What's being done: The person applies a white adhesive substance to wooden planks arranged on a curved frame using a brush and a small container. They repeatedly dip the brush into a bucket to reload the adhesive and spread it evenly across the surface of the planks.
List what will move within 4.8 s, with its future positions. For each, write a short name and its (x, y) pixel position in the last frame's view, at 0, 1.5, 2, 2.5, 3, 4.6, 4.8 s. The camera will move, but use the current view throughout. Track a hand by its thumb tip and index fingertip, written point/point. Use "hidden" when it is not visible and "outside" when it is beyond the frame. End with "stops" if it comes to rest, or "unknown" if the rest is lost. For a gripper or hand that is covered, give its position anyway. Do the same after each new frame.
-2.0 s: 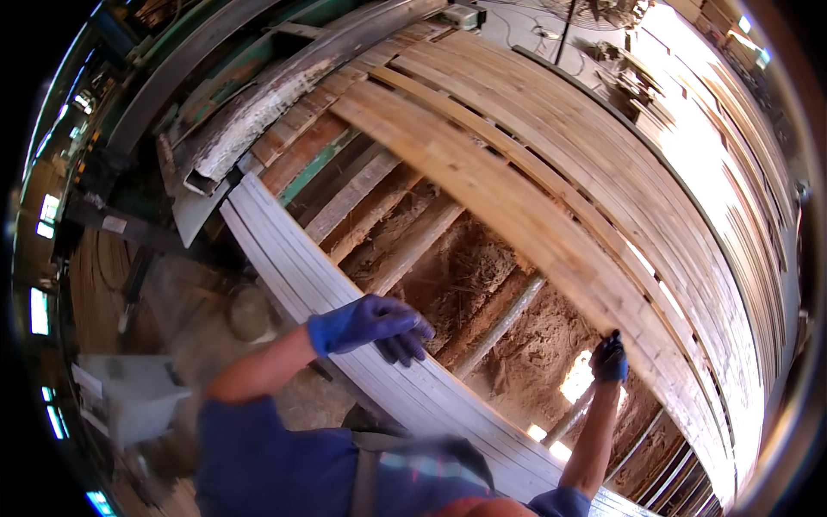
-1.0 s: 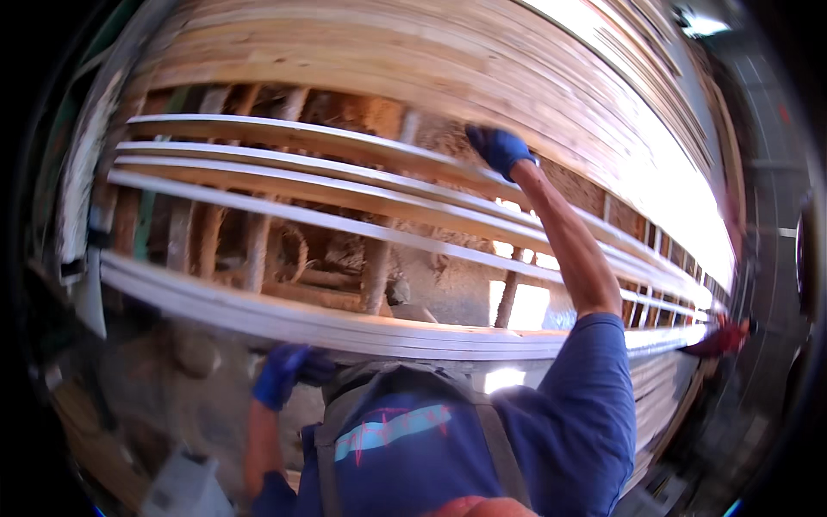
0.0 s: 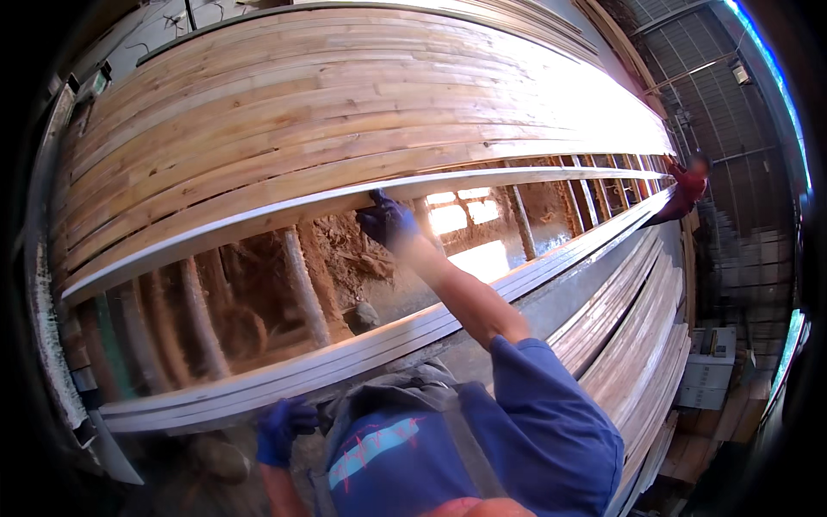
bunch of glue-edged wooden planks: (355, 190) (274, 270) (363, 215) (228, 215) stops
bunch of glue-edged wooden planks: (375, 349) (375, 349) (375, 349) (341, 310) (282, 252) (240, 291) (238, 269)
left hand: (281, 399)/(303, 401) (288, 402)/(310, 403) (266, 397)/(291, 398) (275, 343)/(286, 341) (261, 286)/(276, 290) (245, 282)/(267, 282) (248, 263)/(266, 264)
right hand: (372, 199)/(368, 197) (386, 272)/(378, 241) (344, 189)/(355, 183) (415, 311)/(416, 307) (403, 263)/(417, 251) (419, 266)/(413, 269) (411, 264)/(410, 257)

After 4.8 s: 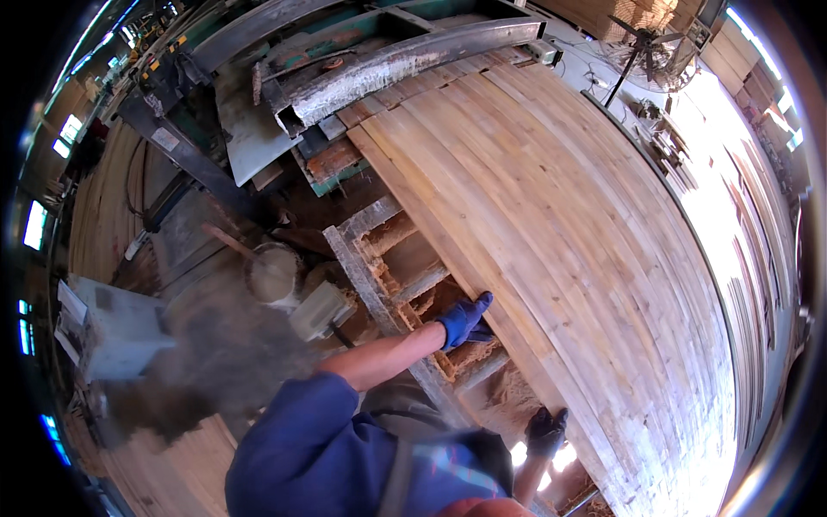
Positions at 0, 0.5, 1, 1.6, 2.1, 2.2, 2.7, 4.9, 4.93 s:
bunch of glue-edged wooden planks: (498, 295) (515, 312) (444, 253) stops
left hand: (494, 294)/(493, 306) (490, 296)/(488, 303) (474, 319)/(477, 330) (326, 340)/(344, 342) (336, 358)/(353, 358) (337, 355)/(352, 357) (295, 345)/(307, 349) (191, 181)/(188, 168) (183, 165)/(178, 149)
right hand: (549, 412)/(552, 407) (558, 414)/(551, 410) (533, 402)/(537, 393) (527, 371)/(543, 357) (528, 372)/(546, 358) (532, 373)/(549, 359) (542, 372)/(557, 361) (487, 282)/(497, 283) (488, 280)/(497, 282)

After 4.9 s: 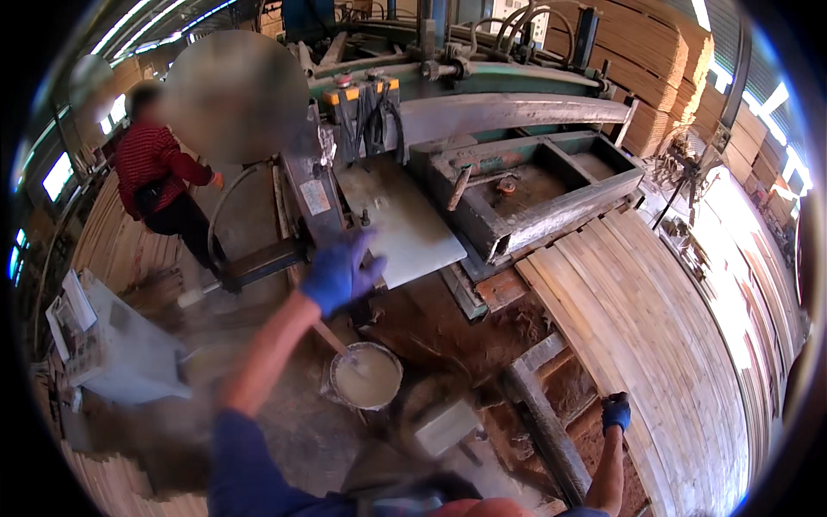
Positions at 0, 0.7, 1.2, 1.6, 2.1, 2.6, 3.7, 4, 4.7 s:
small flat metal block: (482, 266) (482, 266) (473, 275) (482, 273) (506, 277) (506, 277) (506, 277) (506, 277) hidden
control lever with orange tag: (342, 97) (395, 82) (390, 80) (396, 78) (390, 83) (390, 81) hidden hidden hidden
left hand: (381, 257)/(375, 233) (397, 95)/(392, 63) (391, 94)/(391, 60) (394, 92)/(394, 58) (391, 93)/(389, 58) (398, 91)/(390, 54) unknown
right hand: (608, 399)/(613, 400) (529, 392)/(539, 383) (484, 276)/(496, 270) (489, 260)/(500, 250) (506, 311)/(521, 299) (595, 428)/(605, 427) (541, 442)/(547, 440) (485, 516)/(487, 514) (363, 451)/(362, 447)

